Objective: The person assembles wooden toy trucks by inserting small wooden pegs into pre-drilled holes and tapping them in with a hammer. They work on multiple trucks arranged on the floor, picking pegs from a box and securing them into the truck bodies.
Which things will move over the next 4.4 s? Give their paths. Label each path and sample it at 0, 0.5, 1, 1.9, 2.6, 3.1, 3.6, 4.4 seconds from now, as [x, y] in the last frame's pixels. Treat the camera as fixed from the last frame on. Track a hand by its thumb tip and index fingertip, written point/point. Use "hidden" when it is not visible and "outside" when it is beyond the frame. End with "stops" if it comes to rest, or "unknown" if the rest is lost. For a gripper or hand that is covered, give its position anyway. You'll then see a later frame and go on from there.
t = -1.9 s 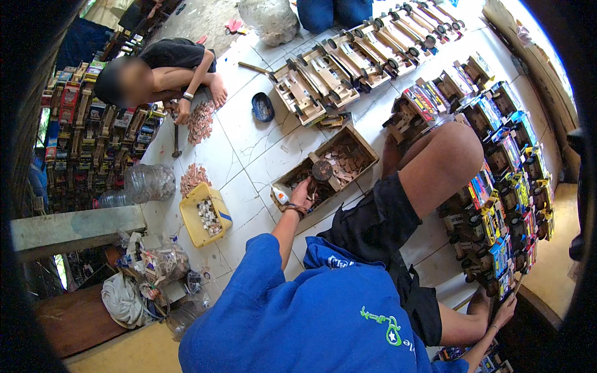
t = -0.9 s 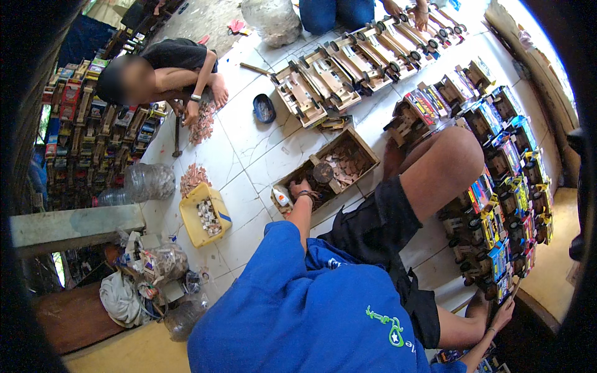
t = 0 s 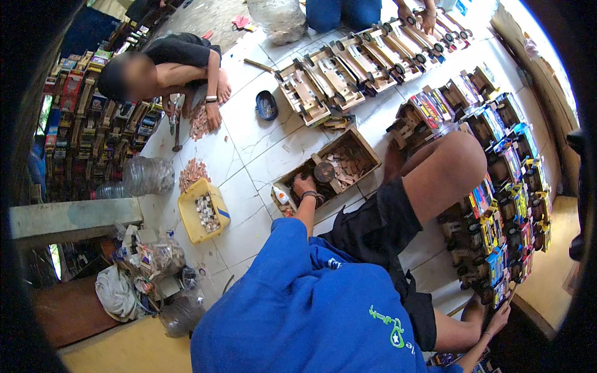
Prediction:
wooden-handled hammer: [511, 297] [509, 300] [511, 301] [537, 274] [532, 158] [534, 127] [528, 141] [517, 115]
handful of small wooden pegs with wire pins: hidden hidden hidden [386, 143] [510, 134] hidden hidden hidden
left hand: [309, 172]/[303, 172] [308, 170]/[306, 175] [319, 170]/[317, 170] [398, 136]/[403, 136] [521, 154]/[517, 153] [498, 80]/[491, 78] [500, 85]/[490, 81] [498, 86]/[490, 81]
right hand: [507, 301]/[507, 303] [508, 300]/[508, 302] [512, 298]/[511, 300] [526, 278]/[527, 269] [518, 165]/[513, 165] [526, 130]/[521, 133] [522, 149]/[516, 151] [517, 133]/[521, 122]

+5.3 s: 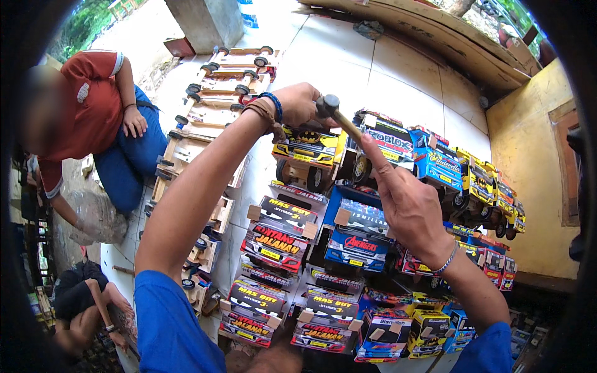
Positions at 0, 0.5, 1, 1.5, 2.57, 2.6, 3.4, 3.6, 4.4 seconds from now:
wooden-handled hammer: [354, 133] [349, 148] [392, 107] [407, 89] [473, 170] [473, 171] [445, 161] [441, 158] [436, 152]
handful of small wooden pegs with wire pins: hidden hidden [317, 87] [346, 147] hidden hidden hidden hidden hidden
small square wooden peg with wire pin: hidden hidden hidden [373, 139] [408, 137] stops
left hand: [332, 127]/[325, 118] [342, 127]/[329, 118] [333, 47]/[347, 94] [367, 61]/[400, 141] [413, 137]/[402, 130] [414, 138]/[402, 130] [410, 137]/[400, 129] [407, 133]/[401, 128] [403, 132]/[395, 127]
right hand: [379, 186]/[366, 144] [378, 187]/[366, 147] [389, 157]/[398, 123] [391, 142]/[387, 130] [459, 200]/[455, 192] [459, 201]/[455, 193] [451, 199]/[458, 165] [449, 196]/[452, 162] [442, 194]/[452, 159]

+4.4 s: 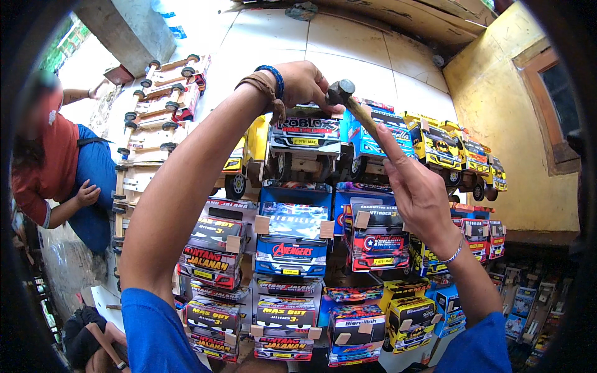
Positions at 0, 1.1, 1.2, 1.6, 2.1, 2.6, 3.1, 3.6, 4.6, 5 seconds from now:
wooden-handled hammer: [367, 124] [381, 111] [400, 108] [413, 68] [452, 95] [445, 92] [475, 155] [474, 180] [459, 176] [449, 156]
handful of small wooden pegs with wire pins: hidden hidden hidden [342, 102] [376, 119] hidden hidden hidden hidden hidden
small square wooden peg with wire pin: hidden hidden hidden hidden [424, 111] [441, 115] [414, 132] [412, 127] stops
left hand: [332, 109]/[324, 106] [346, 110]/[328, 106] [348, 101]/[330, 99] [380, 21]/[397, 89] [416, 68]/[412, 122] [428, 118]/[423, 109] [416, 133]/[398, 123] [412, 127]/[394, 120] [411, 126]/[392, 119] [405, 124]/[392, 119]
right hand: [387, 171]/[386, 127] [400, 159]/[402, 112] [407, 152]/[413, 109] [391, 110]/[387, 87] [429, 114]/[419, 115] [441, 110]/[434, 129] [469, 182]/[462, 190] [467, 208]/[461, 212] [458, 208]/[454, 202] [455, 196]/[461, 160]

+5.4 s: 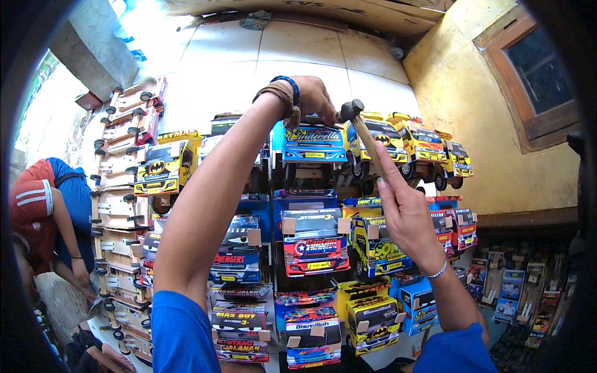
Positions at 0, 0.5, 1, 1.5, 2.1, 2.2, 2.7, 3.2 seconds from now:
wooden-handled hammer: [369, 144] [367, 145] [365, 144] [355, 147] [357, 146] [380, 127] [405, 116] [409, 106]
left hand: [333, 122]/[329, 117] [332, 121]/[329, 118] [328, 121]/[327, 117] [336, 125]/[326, 117] [340, 123]/[328, 117] [341, 125]/[330, 119] [365, 68]/[348, 89] [398, 73]/[401, 128]
right hand: [383, 185]/[383, 144] [382, 184]/[382, 143] [378, 186]/[378, 145] [374, 189]/[377, 145] [379, 190]/[378, 144] [384, 186]/[389, 139] [394, 153]/[400, 127] [390, 135]/[385, 135]

